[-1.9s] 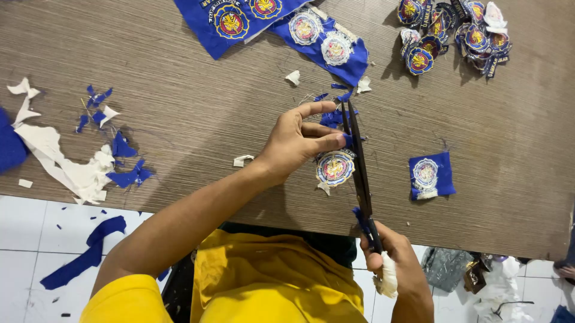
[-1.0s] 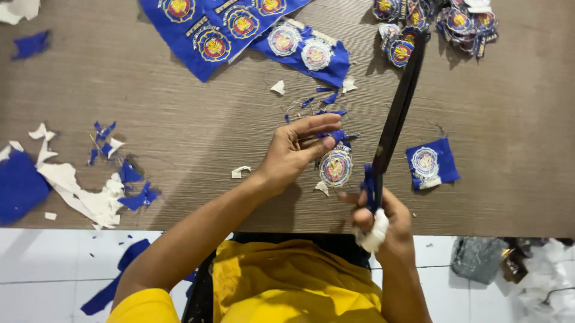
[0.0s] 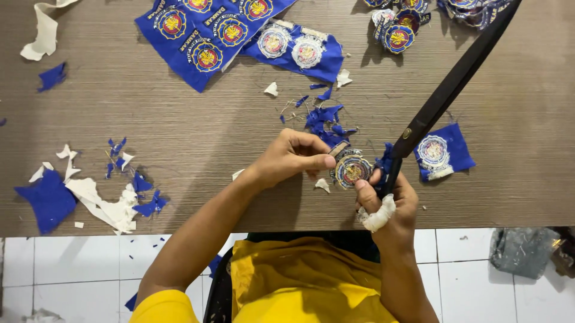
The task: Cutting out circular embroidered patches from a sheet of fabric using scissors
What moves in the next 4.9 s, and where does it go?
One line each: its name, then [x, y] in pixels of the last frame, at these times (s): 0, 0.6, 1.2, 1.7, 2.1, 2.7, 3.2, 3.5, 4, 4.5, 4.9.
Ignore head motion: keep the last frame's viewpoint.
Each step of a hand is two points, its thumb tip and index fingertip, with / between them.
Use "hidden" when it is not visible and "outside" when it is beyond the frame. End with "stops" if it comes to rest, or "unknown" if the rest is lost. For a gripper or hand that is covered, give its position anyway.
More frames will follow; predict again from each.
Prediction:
large black scissors: [415, 127] [407, 130] [401, 128] [391, 132] [428, 87] [408, 74] [408, 78] [448, 82] [522, 161] [536, 161] [493, 147]
trimmed round embroidered patch: [351, 170] [343, 175] [344, 172] [336, 133] [351, 131] [337, 123] [335, 122] [339, 105] [390, 59] stops
blue fabric square with one embroidered patch: [440, 153] [440, 153] [440, 153] [440, 153] [440, 153] [440, 153] [440, 153] [440, 153] [440, 153] [450, 134] [369, 155]
left hand: [332, 163]/[333, 155] [335, 158]/[334, 152] [339, 165]/[342, 152] [320, 146]/[328, 143] [316, 132]/[322, 106] [310, 111]/[321, 108] [297, 122]/[316, 118] [326, 118]/[324, 107] [401, 88]/[411, 58] [429, 152]/[431, 138] [342, 144]/[371, 148]
right hand: [360, 180]/[369, 182] [354, 184]/[363, 186] [352, 183]/[362, 184] [364, 195]/[366, 194] [356, 139]/[371, 142] [345, 128]/[361, 133] [344, 133]/[359, 137] [391, 117]/[389, 125] [464, 183]/[440, 194] [470, 180]/[464, 188] [442, 175]/[441, 185]

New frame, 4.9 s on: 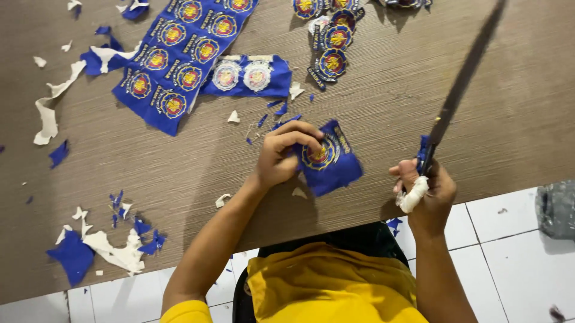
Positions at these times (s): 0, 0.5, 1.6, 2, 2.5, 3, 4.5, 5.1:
large black scissors: [443, 121] [363, 109] [338, 127] [375, 159] [364, 200] [363, 193] [360, 188] [356, 188]
blue fabric square with one embroidered patch: [327, 157] [322, 164] [304, 142] [300, 126] [297, 124] [304, 130] stops
left hand: [298, 153]/[319, 152] [323, 159]/[315, 114] [300, 135]/[300, 144] [310, 145]/[299, 133] [308, 140]/[298, 128] [312, 149]/[302, 127] [311, 151]/[295, 128] [312, 153]/[296, 125]
right hand: [403, 160]/[406, 169] [338, 164]/[349, 165] [312, 169]/[328, 147] [375, 215]/[368, 205] [383, 247]/[380, 250] [387, 248]/[382, 243] [380, 244]/[381, 242] [367, 241]/[383, 243]

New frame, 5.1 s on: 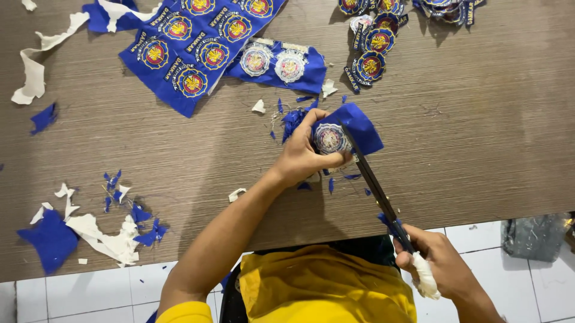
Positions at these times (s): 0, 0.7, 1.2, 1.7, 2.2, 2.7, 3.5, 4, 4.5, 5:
blue fabric square with one embroidered patch: [341, 135] [349, 149] [351, 151] [348, 150] [346, 151] [347, 156] [339, 157] [323, 123] [330, 98] [339, 104]
left hand: [349, 157]/[334, 125] [354, 160]/[336, 164] [355, 161]/[333, 166] [352, 159]/[329, 166] [351, 160]/[328, 164] [344, 165]/[333, 166] [351, 167]/[339, 166] [337, 139]/[328, 109] [319, 117]/[318, 114] [317, 118]/[319, 102]
right hand: [391, 253]/[402, 256] [400, 261]/[383, 253] [381, 243]/[384, 250] [391, 255]/[383, 251] [397, 257]/[384, 252] [389, 256]/[392, 257] [382, 249]/[394, 260] [401, 253]/[397, 256] [410, 275]/[395, 266] [414, 282]/[395, 270]

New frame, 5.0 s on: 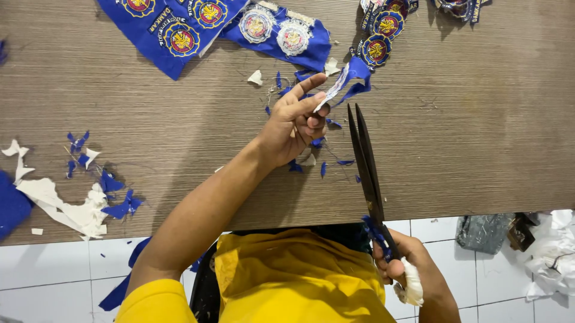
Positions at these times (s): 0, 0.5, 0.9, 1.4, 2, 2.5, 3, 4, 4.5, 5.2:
large black scissors: [372, 194] [369, 195] [367, 194] [373, 191] [377, 189] [380, 185] [377, 185] stops
blue fabric square with one embroidered patch: [345, 83] [345, 97] [343, 93] [351, 90] [360, 105] [365, 112] [356, 120] [364, 120] [369, 124] [367, 131]
left hand: [322, 96]/[323, 79] [338, 113]/[332, 100] [334, 109]/[323, 77] [330, 103]/[329, 98] [340, 119]/[332, 104] [342, 124]/[343, 103] [344, 128]/[334, 70] [345, 132]/[328, 69] [347, 139]/[334, 78] [347, 142]/[332, 73]
right hand: [400, 269]/[376, 257] [392, 259]/[375, 253] [374, 254]/[375, 253] [398, 260]/[372, 247] [383, 236]/[381, 237] [390, 239]/[387, 239] [380, 237]/[382, 236] [409, 249]/[370, 226] [409, 253]/[379, 239] [404, 257]/[369, 222]

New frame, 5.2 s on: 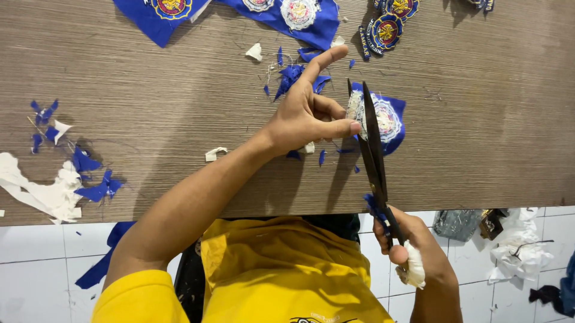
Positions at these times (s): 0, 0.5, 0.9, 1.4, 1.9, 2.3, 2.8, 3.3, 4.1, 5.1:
large black scissors: [377, 178] [377, 177] [376, 176] [377, 177] [374, 174] [372, 170] [370, 168] [370, 164] [375, 164] [377, 166]
blue fabric square with one embroidered patch: [379, 119] [379, 119] [374, 121] [369, 123] [383, 111] [365, 106] [357, 114] [356, 115] [358, 115] [360, 130]
left hand: [357, 130]/[344, 51] [357, 129]/[343, 50] [357, 128]/[340, 48] [357, 128]/[336, 44] [357, 125]/[348, 78] [359, 136]/[354, 106] [360, 133]/[355, 130] [362, 137]/[351, 138] [363, 137]/[352, 141] [365, 137]/[364, 129]
right hand: [407, 253]/[366, 213] [412, 255]/[377, 232] [406, 251]/[380, 234] [395, 245]/[383, 236] [402, 253]/[369, 231] [389, 253]/[358, 229] [386, 250]/[355, 226] [376, 245]/[351, 222] [360, 213]/[358, 223] [378, 245]/[357, 225]

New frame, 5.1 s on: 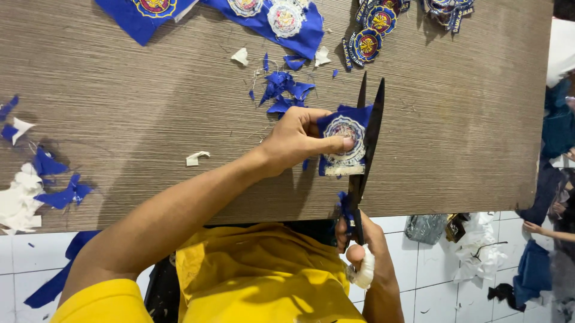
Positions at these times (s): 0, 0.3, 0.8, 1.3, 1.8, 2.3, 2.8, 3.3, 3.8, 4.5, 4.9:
large black scissors: [360, 174] [360, 175] [360, 174] [360, 175] [356, 178] [355, 180] [358, 179] [358, 178] [364, 173] [362, 190] [367, 196]
blue fabric square with one embroidered patch: [345, 139] [347, 140] [348, 140] [341, 140] [334, 140] [333, 141] [340, 150] [344, 153] [342, 142] [338, 147] [340, 139]
left hand: [350, 146]/[349, 139] [352, 147]/[352, 142] [353, 146]/[354, 144] [349, 144]/[347, 141] [343, 141]/[334, 144] [346, 139]/[344, 141] [351, 144]/[351, 147] [353, 147]/[342, 146] [350, 138]/[348, 139] [350, 147]/[356, 136] [349, 140]/[348, 113]
right hand: [362, 251]/[340, 231] [360, 253]/[338, 231] [356, 247]/[337, 230] [355, 245]/[345, 233] [356, 250]/[347, 238] [353, 251]/[348, 241] [354, 249]/[341, 236] [351, 247]/[338, 233] [355, 242]/[342, 230] [394, 268]/[358, 258] [398, 273]/[359, 260]

